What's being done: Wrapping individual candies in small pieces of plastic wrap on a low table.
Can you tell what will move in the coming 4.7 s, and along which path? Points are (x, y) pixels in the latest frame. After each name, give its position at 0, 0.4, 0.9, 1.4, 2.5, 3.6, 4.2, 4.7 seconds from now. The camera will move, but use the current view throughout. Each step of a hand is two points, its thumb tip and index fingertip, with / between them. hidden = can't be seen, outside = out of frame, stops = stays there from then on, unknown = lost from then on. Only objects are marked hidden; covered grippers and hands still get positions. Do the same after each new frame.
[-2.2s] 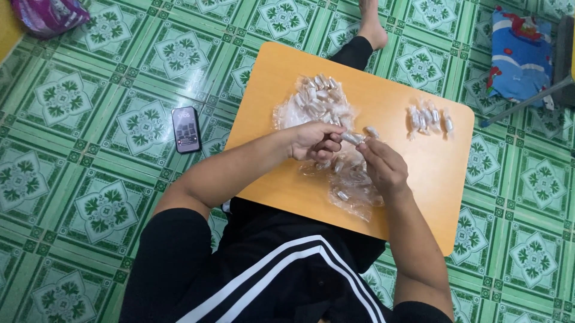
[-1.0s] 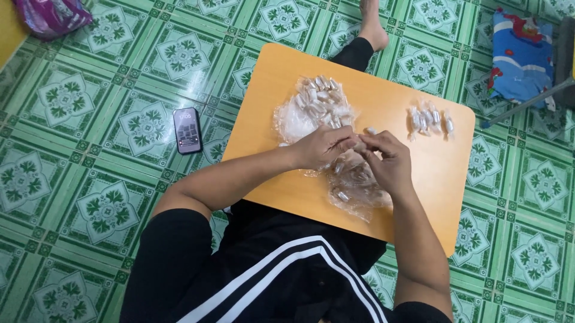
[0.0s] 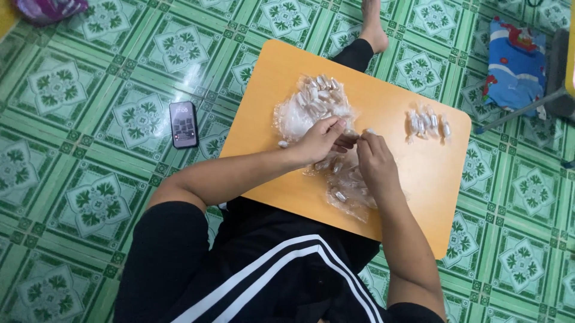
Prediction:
silver candy in twisted clear wrap: (351, 135) (355, 142) (359, 155) (358, 141) (358, 142) (355, 134) (356, 140) (367, 140)
left hand: (345, 117)/(349, 131) (349, 131)/(345, 141) (354, 145)/(352, 157) (349, 124)/(356, 135) (352, 126)/(350, 141) (350, 119)/(349, 135) (351, 127)/(349, 138) (358, 136)/(353, 149)
right hand: (359, 139)/(358, 144) (358, 151)/(359, 150) (357, 163)/(358, 152) (363, 145)/(368, 150) (356, 146)/(358, 138) (360, 140)/(360, 144) (364, 150)/(362, 148) (368, 145)/(369, 137)

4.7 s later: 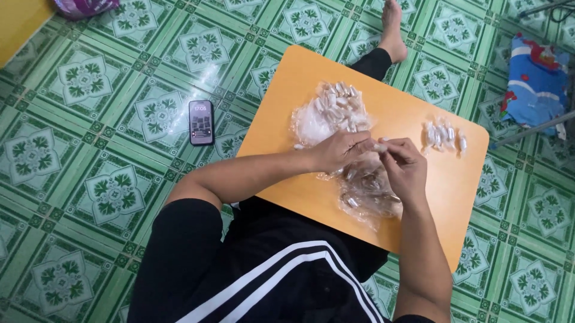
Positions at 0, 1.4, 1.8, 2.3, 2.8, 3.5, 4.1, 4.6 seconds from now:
silver candy in twisted clear wrap: (379, 146) (372, 164) (369, 148) (377, 143) (361, 136) (369, 147) (364, 146) (364, 146)
left hand: (371, 142)/(365, 155) (372, 152)/(368, 164) (366, 135)/(369, 146) (361, 129)/(369, 130) (352, 118)/(361, 127) (368, 135)/(377, 144) (367, 136)/(371, 143) (362, 128)/(374, 134)
right hand: (380, 151)/(380, 143) (378, 172)/(379, 171) (377, 154)/(376, 146) (390, 147)/(390, 148) (364, 149)/(366, 148) (373, 155)/(368, 159) (366, 159)/(374, 157) (360, 152)/(381, 155)

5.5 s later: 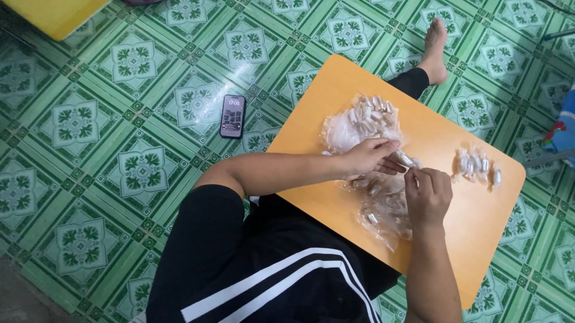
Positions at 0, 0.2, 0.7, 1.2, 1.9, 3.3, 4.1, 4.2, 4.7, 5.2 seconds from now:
silver candy in twisted clear wrap: (404, 159) (402, 157) (405, 166) (407, 164) (404, 161) (408, 169) (449, 162) (449, 164) (439, 162) (439, 162)
left hand: (397, 141)/(401, 150) (394, 140)/(399, 151) (401, 154)/(398, 167) (400, 148)/(397, 163) (399, 148)/(403, 158) (385, 156)/(382, 167) (395, 175)/(382, 182) (396, 178)/(384, 181) (390, 168)/(379, 167) (389, 164)/(379, 164)
right hand: (418, 168)/(415, 174) (417, 167)/(414, 167) (412, 174)/(421, 161) (414, 170)/(415, 170) (409, 171)/(410, 168) (398, 182)/(395, 185) (431, 173)/(442, 164) (432, 173)/(439, 171) (398, 182)/(403, 177) (409, 180)/(414, 181)

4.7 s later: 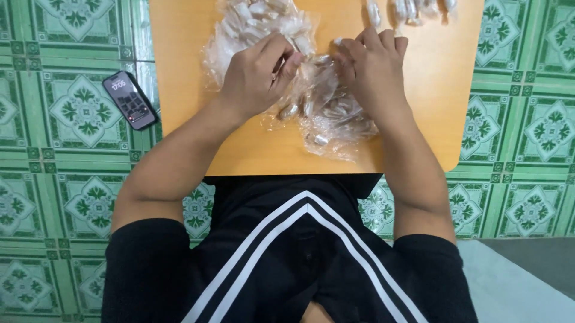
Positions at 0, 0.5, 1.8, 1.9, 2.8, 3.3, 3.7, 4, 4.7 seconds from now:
small silver oblong candy: (340, 43) (354, 35) (355, 40) (355, 40) (355, 40) (355, 40) (355, 40) hidden hidden
small clear plastic wrap sheet: hidden hidden (337, 145) (337, 145) (338, 141) (336, 141) (405, 104) (279, 44) (277, 60)
left hand: (301, 55)/(289, 60) (297, 49)/(287, 56) (305, 58)/(295, 63) (308, 59)/(296, 65) (320, 129)/(318, 113) (322, 127)/(315, 116) (318, 87)/(316, 91) outside/(310, 30) (279, 22)/(289, 28)
right hand: (338, 55)/(343, 43) (354, 40)/(359, 40) (432, 37)/(424, 30) unknown

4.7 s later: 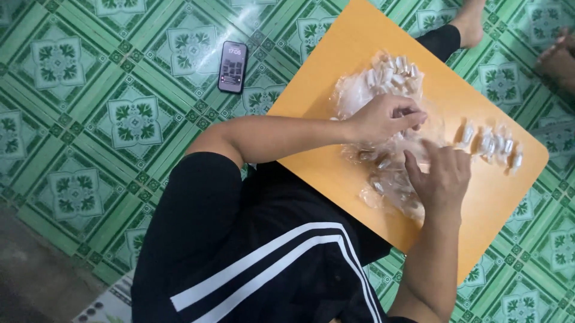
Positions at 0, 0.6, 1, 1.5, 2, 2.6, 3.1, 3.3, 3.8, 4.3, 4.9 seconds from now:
small silver oblong candy: hidden (419, 144) (425, 144) (422, 147) (419, 153) (417, 152) (415, 152) (414, 152) (412, 154) (411, 153) (415, 157)
small clear plastic wrap sheet: (417, 142) (430, 149) (447, 146) (444, 152) (443, 159) (443, 158) (443, 156) (443, 155) (439, 154) (439, 153) (445, 158)
left hand: (421, 119)/(419, 125) (417, 134)/(433, 130) (424, 133)/(420, 149) (416, 143)/(435, 141) (422, 155)/(430, 146) (415, 158)/(418, 154) (415, 159)/(412, 148) (414, 159)/(413, 148) (416, 160)/(425, 148) (415, 160)/(427, 148) (411, 162)/(420, 152)
right hand: (413, 151)/(425, 145) (420, 152)/(438, 146) (431, 151)/(441, 145) (432, 154)/(436, 147) (427, 161)/(440, 145) (418, 163)/(424, 159) (419, 168)/(424, 163) (418, 165)/(428, 158) (420, 167)/(426, 162) (416, 165)/(424, 162) (418, 164)/(428, 157)

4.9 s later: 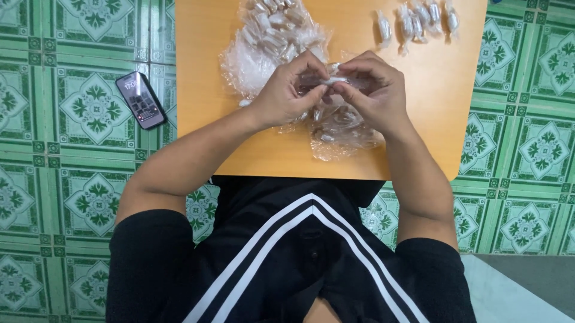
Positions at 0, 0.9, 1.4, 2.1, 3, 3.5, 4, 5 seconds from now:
small silver oblong candy: (336, 81) (336, 74) (333, 74) (328, 70) (334, 64) (337, 61) (326, 56) (341, 55)
small clear plastic wrap sheet: (334, 81) (334, 74) (331, 75) (326, 70) (334, 64) (337, 61) (326, 56) (341, 55)
left hand: (324, 93)/(323, 79) (329, 85)/(326, 72) (329, 83)/(330, 68) (318, 58)/(319, 62) (327, 88)/(315, 38) (328, 62)/(317, 48) (317, 37)/(326, 55) (326, 55)/(328, 69)
right hand: (336, 89)/(341, 77) (340, 84)/(345, 79) (335, 82)/(343, 71) (332, 78)/(335, 73) (340, 76)/(340, 74) (353, 61)/(356, 56) (331, 70)/(327, 66) (345, 59)/(343, 41)

